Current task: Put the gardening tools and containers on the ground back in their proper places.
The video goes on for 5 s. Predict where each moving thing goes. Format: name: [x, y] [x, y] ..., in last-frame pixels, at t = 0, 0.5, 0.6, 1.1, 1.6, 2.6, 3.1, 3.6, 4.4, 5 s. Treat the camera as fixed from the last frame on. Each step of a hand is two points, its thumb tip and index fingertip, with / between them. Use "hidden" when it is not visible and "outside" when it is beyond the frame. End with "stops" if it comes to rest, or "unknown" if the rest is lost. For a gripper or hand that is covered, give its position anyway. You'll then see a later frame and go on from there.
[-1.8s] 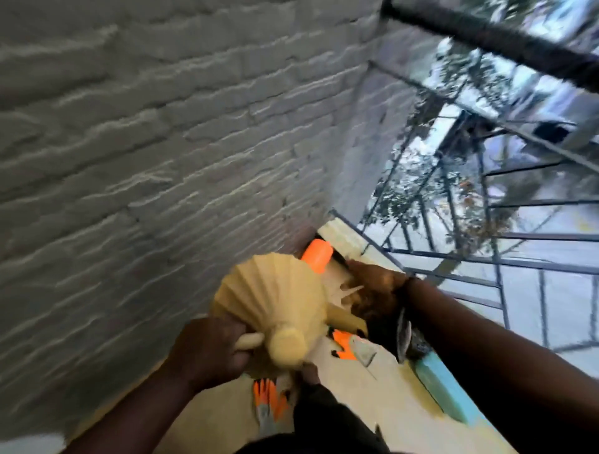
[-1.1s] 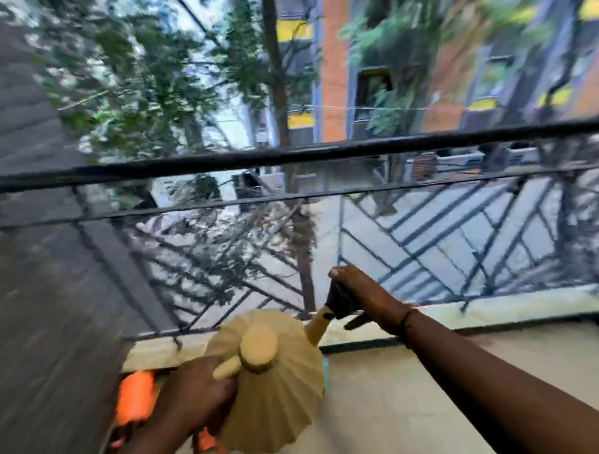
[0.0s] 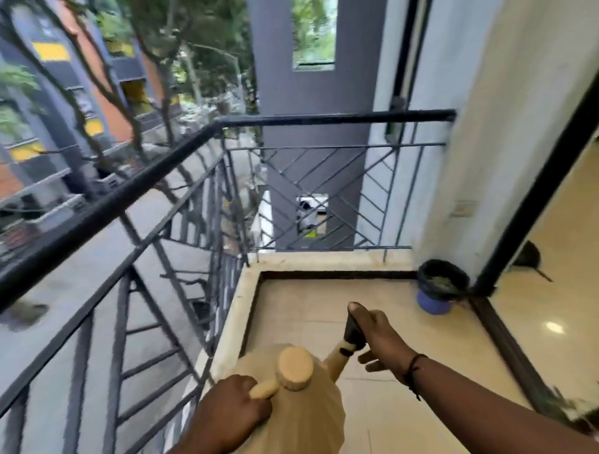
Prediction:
tan watering can: [290, 403] [353, 301] [360, 290] [367, 249] [362, 240] [378, 275] [374, 275] [374, 275] hidden hidden
left hand: [273, 397]/[252, 403] [345, 290]/[331, 297] [356, 279]/[342, 286] [363, 245]/[353, 247] [357, 226]/[354, 236] [370, 276]/[368, 277] [364, 276]/[360, 277] [356, 241]/[342, 240] [457, 424]/outside outside
right hand: [352, 304]/[358, 315] [400, 285]/[410, 268] [405, 275]/[414, 259] [402, 232]/[416, 241] [390, 241]/[403, 250] [397, 267]/[409, 272] [395, 275]/[404, 271] [378, 246]/[367, 242] [417, 369]/[374, 375] outside

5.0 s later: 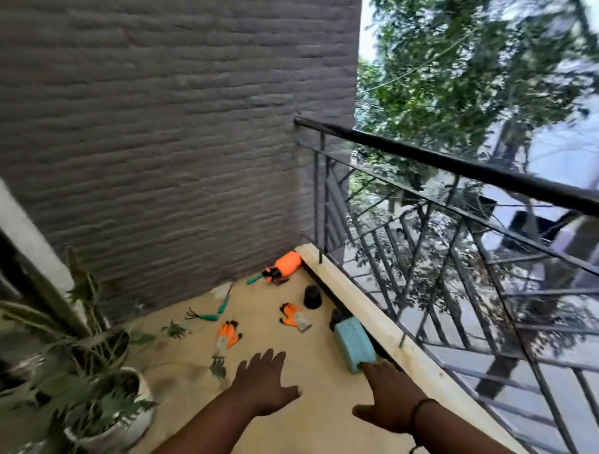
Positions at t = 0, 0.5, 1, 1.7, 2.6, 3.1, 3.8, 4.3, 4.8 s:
orange pump sprayer: [285, 266] [285, 266] [285, 266] [285, 266] [285, 266] [287, 264] [283, 260] [284, 240] [300, 230]
left hand: [302, 385]/[283, 347] [267, 319]/[247, 301] [239, 254]/[231, 242] [259, 230]/[251, 227] [268, 272]/[261, 275] unknown
right hand: [350, 407]/[357, 361] [303, 318]/[305, 289] [263, 258]/[273, 244] [279, 230]/[284, 229] [275, 283]/[279, 283] [278, 281]/[282, 279] [290, 262]/[290, 261] [289, 240]/[295, 244] [305, 220]/[311, 222]

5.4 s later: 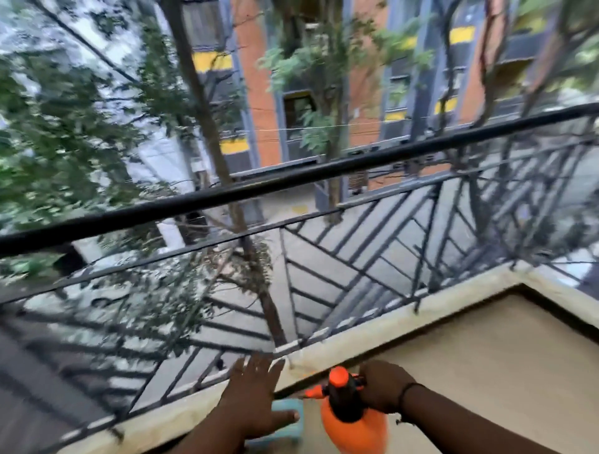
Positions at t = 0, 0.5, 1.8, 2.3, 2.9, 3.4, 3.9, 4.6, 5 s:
orange pump sprayer: [352, 418] outside outside outside outside outside outside outside outside
left hand: [296, 396]/[270, 379] [563, 340]/[521, 303] outside outside unknown
right hand: [354, 393]/[364, 398] outside outside outside unknown

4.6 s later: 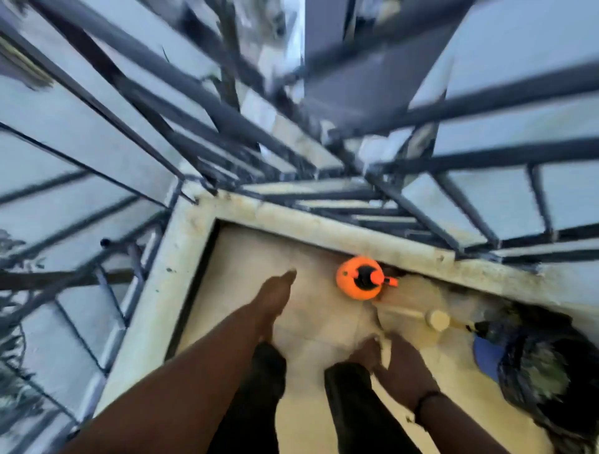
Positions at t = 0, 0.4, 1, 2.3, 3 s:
left hand: [295, 268]/[296, 285] [144, 301]/[168, 310] outside unknown
right hand: [371, 359]/[373, 351] [328, 346]/[328, 296] outside unknown

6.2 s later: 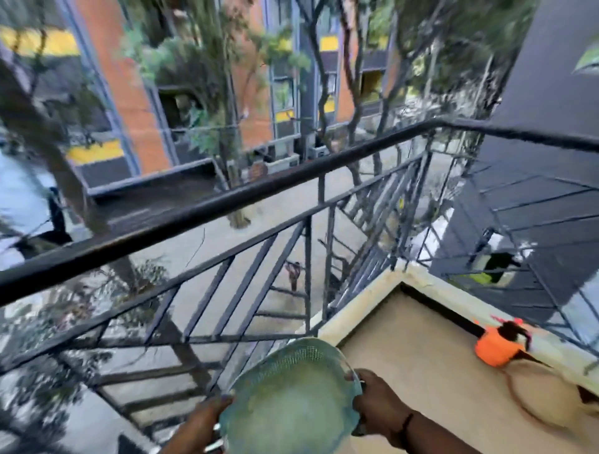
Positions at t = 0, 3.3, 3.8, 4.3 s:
teal plastic basin: [290, 403] [429, 310] [409, 293] [403, 293]
left hand: [247, 410]/[238, 410] [416, 315]/[417, 321] [406, 306]/[405, 312] [421, 321]/[407, 334]
right hand: [361, 411]/[345, 386] [445, 312]/[443, 309] [425, 291]/[425, 290] [446, 311]/[439, 308]

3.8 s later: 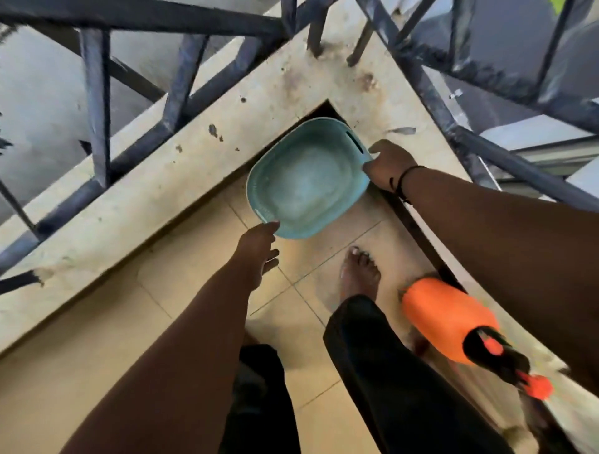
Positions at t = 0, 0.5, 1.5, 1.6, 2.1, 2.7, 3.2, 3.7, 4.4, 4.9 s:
teal plastic basin: [309, 178] [288, 178] [288, 178] hidden hidden hidden hidden hidden hidden hidden
left hand: [279, 222]/[277, 228] [254, 351]/[229, 327] unknown
right hand: [368, 165]/[374, 154] [357, 315]/[353, 273] unknown

